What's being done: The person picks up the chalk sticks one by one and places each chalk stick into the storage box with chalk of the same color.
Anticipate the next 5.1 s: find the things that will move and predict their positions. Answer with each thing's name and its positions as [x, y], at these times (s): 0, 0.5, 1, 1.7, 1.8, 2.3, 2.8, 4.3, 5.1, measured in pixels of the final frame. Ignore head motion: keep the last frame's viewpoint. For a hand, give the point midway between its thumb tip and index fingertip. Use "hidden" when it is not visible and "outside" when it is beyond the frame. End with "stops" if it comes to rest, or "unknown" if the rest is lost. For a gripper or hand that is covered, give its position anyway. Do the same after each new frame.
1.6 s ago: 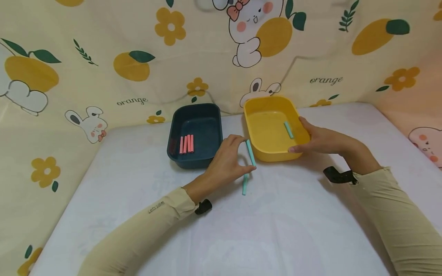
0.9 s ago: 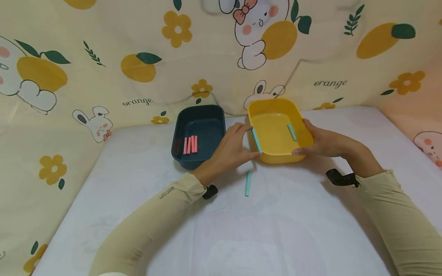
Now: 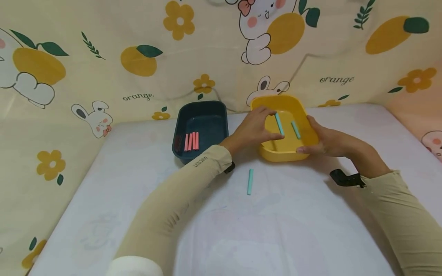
mint green chalk stick: [280, 124] [291, 121] [294, 129] [288, 132] stops
left hand: [283, 125] [295, 121] [295, 131] [294, 132] [295, 131] [297, 131] [293, 111] [254, 182] [257, 179]

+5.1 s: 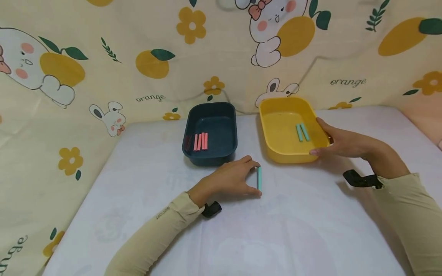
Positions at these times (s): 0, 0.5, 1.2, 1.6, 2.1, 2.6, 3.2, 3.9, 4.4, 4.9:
mint green chalk stick: [260, 179] [270, 165] [277, 141] [288, 133] [293, 134] stops
left hand: [264, 180] [275, 167] [282, 143] [292, 135] [298, 137] [297, 139] [298, 136] [299, 135] [298, 134] [303, 118]

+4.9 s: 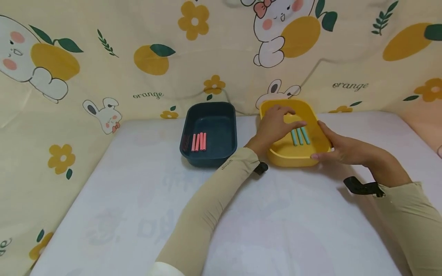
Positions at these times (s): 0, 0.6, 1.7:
left hand: [304, 120] [305, 137] [239, 164]

